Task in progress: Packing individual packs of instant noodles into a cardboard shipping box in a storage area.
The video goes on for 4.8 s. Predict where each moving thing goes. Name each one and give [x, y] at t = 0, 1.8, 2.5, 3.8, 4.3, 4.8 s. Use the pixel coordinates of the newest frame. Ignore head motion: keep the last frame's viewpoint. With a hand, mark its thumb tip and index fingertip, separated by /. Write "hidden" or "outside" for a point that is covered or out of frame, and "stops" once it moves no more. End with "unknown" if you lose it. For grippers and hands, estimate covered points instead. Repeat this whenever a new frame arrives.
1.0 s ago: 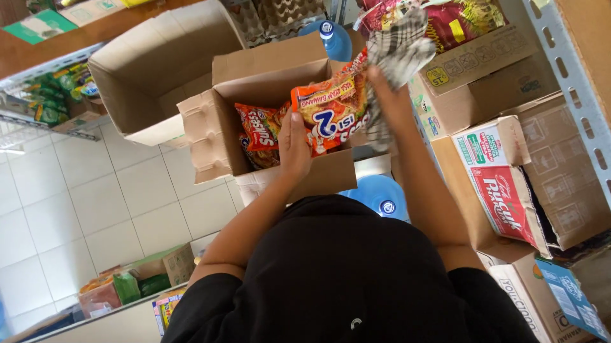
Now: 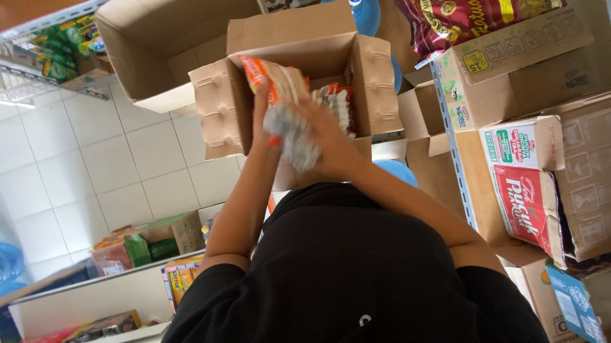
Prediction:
checkered cloth: [294, 136] [482, 200] [415, 186] [352, 99] [337, 164] outside
orange instant noodle pack: [277, 88] [277, 107] stops
orange instant noodle pack: hidden hidden [436, 120] [308, 116] [284, 99] [287, 96]
left hand: [264, 85]/[292, 80] outside [405, 111]/[404, 88] [299, 110]/[320, 108] [279, 87]/[291, 83] [399, 71]/[391, 29]
right hand: [298, 152]/[300, 120] [488, 198]/[515, 181] [476, 152]/[473, 127] [352, 108]/[358, 85] [352, 169]/[344, 156] outside

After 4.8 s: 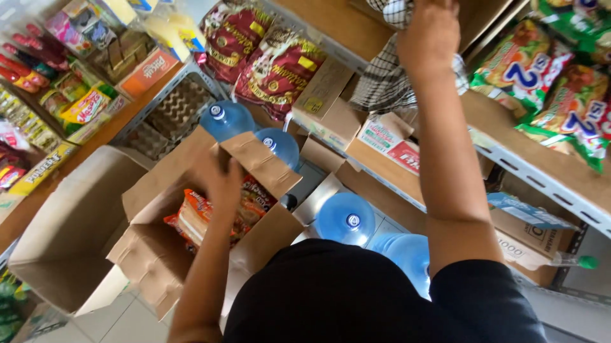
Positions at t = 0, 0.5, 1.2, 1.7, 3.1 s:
checkered cloth: [391, 76] [386, 65] [431, 171] [306, 186] [275, 213]
large empty cardboard box: [473, 19] outside [393, 71] [241, 151] [237, 143]
left hand: [237, 160]/[210, 143] outside [268, 61]/[261, 65] [216, 217]/[208, 206] [197, 206]/[171, 185]
right hand: [408, 28]/outside [386, 42]/[402, 23] [429, 124]/[497, 93] [298, 137]/[304, 127] [293, 221]/[270, 212]

